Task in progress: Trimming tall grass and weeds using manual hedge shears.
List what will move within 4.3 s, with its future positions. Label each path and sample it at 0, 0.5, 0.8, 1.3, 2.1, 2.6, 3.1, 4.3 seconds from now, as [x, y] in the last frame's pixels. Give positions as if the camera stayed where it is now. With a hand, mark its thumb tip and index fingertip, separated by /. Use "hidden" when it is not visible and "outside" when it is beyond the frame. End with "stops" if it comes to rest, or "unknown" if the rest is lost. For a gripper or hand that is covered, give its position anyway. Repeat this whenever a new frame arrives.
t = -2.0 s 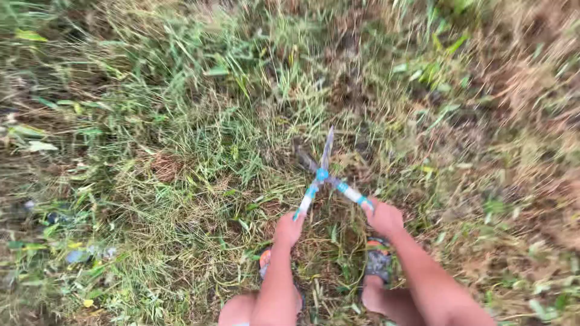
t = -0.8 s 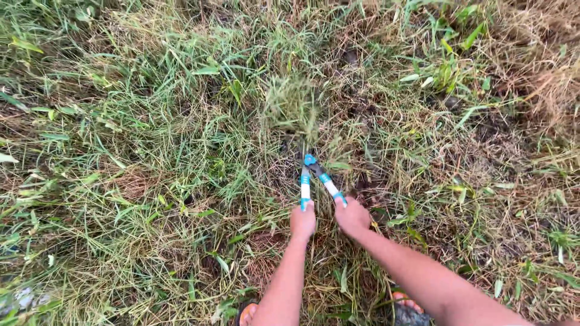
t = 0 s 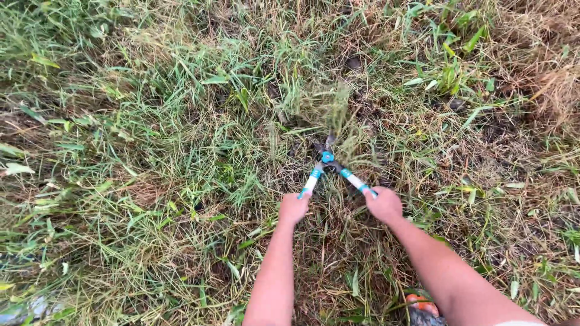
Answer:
hedge shears with blue and white handles: [327, 158] [329, 157] [327, 153] [317, 134] [328, 117] [329, 115] [335, 118] [330, 114]
left hand: [309, 193]/[304, 205] [327, 202]/[329, 214] [338, 206]/[337, 213] [307, 173]/[303, 185] [326, 158]/[322, 167] [313, 156]/[312, 168] stops
right hand: [365, 192]/[372, 190] [377, 187]/[382, 186] [376, 178]/[386, 180] [355, 162]/[363, 165] [352, 157]/[359, 163] [367, 149]/[372, 151] [372, 153]/[378, 157] [366, 151]/[373, 154]

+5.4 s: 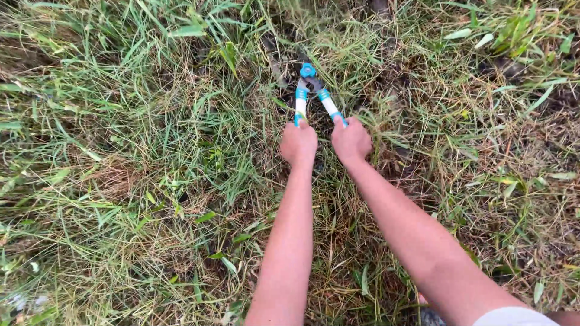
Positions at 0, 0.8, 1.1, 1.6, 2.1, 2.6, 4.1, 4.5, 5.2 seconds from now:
hedge shears with blue and white handles: [308, 72] [307, 73] [305, 49] [299, 80] [298, 130] [315, 154] [284, 145] [281, 144] [273, 146]
left hand: [302, 121]/[299, 131] [276, 113]/[276, 124] [295, 94]/[290, 105] [300, 129]/[300, 139] [258, 165]/[258, 171] [335, 206]/[335, 212] [285, 194]/[283, 201] [289, 195]/[288, 201] [286, 199]/[286, 202]
right hand: [338, 119]/[346, 123] [355, 102]/[364, 105] [337, 88]/[347, 91] [334, 118]/[342, 122] [354, 144]/[361, 144] [372, 160]/[380, 157] [332, 160]/[342, 160] [329, 162]/[341, 168] [325, 163]/[337, 169]

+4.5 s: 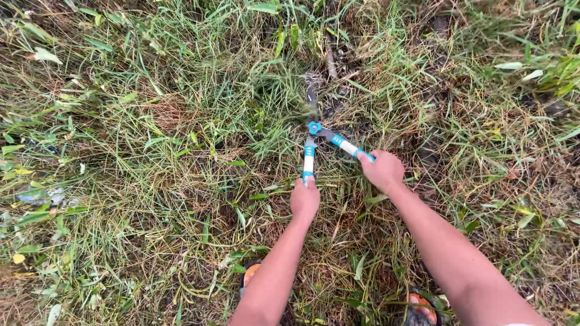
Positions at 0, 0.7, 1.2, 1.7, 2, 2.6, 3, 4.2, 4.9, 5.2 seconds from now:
hedge shears with blue and white handles: [314, 129] [306, 128] [312, 117] [310, 109] [304, 114] [315, 99] [310, 84] [311, 116] [358, 92] [307, 126]
left hand: [310, 180]/[307, 186] [307, 183]/[305, 186] [287, 158]/[284, 167] [293, 154]/[288, 162] [302, 163]/[295, 170] [299, 155]/[302, 163] [281, 129]/[280, 133] [320, 174]/[317, 178] [349, 159]/[344, 158] [333, 180]/[333, 182]
right hand: [358, 157]/[369, 166] [354, 158]/[364, 166] [356, 146]/[367, 150] [353, 141]/[360, 146] [334, 155]/[341, 165] [358, 145]/[364, 149] [356, 123]/[363, 127] [346, 165]/[353, 171] [380, 155]/[384, 163] [357, 164]/[366, 166]

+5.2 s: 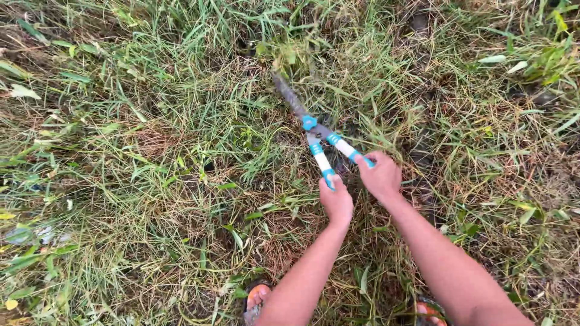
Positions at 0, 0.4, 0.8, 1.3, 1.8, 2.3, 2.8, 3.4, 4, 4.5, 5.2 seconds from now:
hedge shears with blue and white handles: [309, 123] [332, 118] [334, 133] [319, 111] [311, 105] [314, 106] [323, 102] [316, 77] [373, 88] [424, 58] [326, 165]
left hand: [336, 175]/[335, 178] [317, 170]/[316, 171] [300, 179]/[300, 179] [304, 157]/[304, 159] [310, 156]/[308, 163] [307, 154]/[305, 157] [290, 142]/[290, 148] [311, 128]/[306, 134] [387, 143]/[373, 140] [413, 135]/[395, 125] [345, 225]/[343, 231]
right hand: [358, 159]/[368, 161] [378, 153]/[386, 154] [377, 174]/[385, 175] [355, 146]/[362, 148] [344, 144]/[351, 145] [346, 147]/[352, 147] [368, 133]/[376, 136] [346, 122]/[353, 127] [410, 135]/[408, 146] [424, 131]/[421, 146] [385, 161]/[400, 159]

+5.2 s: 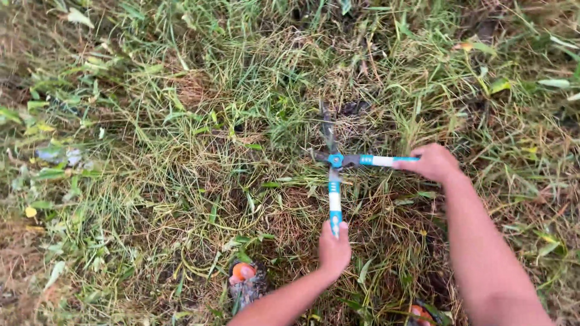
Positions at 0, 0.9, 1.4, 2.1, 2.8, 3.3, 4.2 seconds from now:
hedge shears with blue and white handles: [335, 160] [302, 160] [305, 147] [285, 148] [271, 127] [258, 99] [269, 166]
left hand: [344, 223]/[341, 228] [327, 205]/[331, 216] [303, 194]/[302, 214] [305, 191]/[307, 202] [281, 169]/[284, 181] [244, 143]/[242, 160] [330, 194]/[331, 197]
right hand: [396, 166]/[412, 167] [345, 184]/[361, 191] [355, 162]/[372, 166] [328, 167]/[345, 176] [304, 162]/[317, 168] [297, 119]/[315, 124] [325, 175]/[341, 170]

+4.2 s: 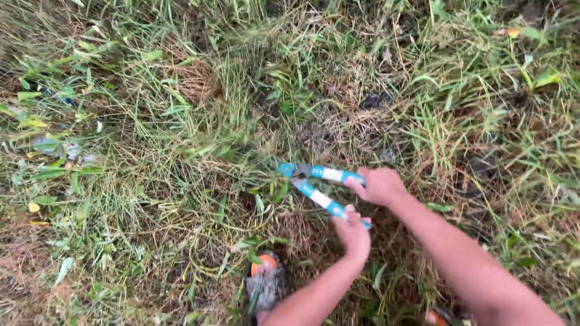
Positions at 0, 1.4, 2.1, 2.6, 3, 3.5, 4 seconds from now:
hedge shears with blue and white handles: [288, 170] [520, 224] [477, 153] [474, 159] [467, 160] [476, 161] [471, 144]
left hand: [349, 205]/[348, 208] [456, 238]/[446, 239] [432, 196]/[420, 202] [432, 199]/[419, 210] [429, 198]/[420, 207] [435, 200]/[422, 210] [436, 186]/[428, 198]
right hand: [347, 185]/[363, 181] [562, 305]/[561, 315] [489, 226]/[488, 234] [478, 226]/[475, 240] [470, 223]/[466, 240] [483, 229]/[485, 243] [476, 205]/[476, 218]

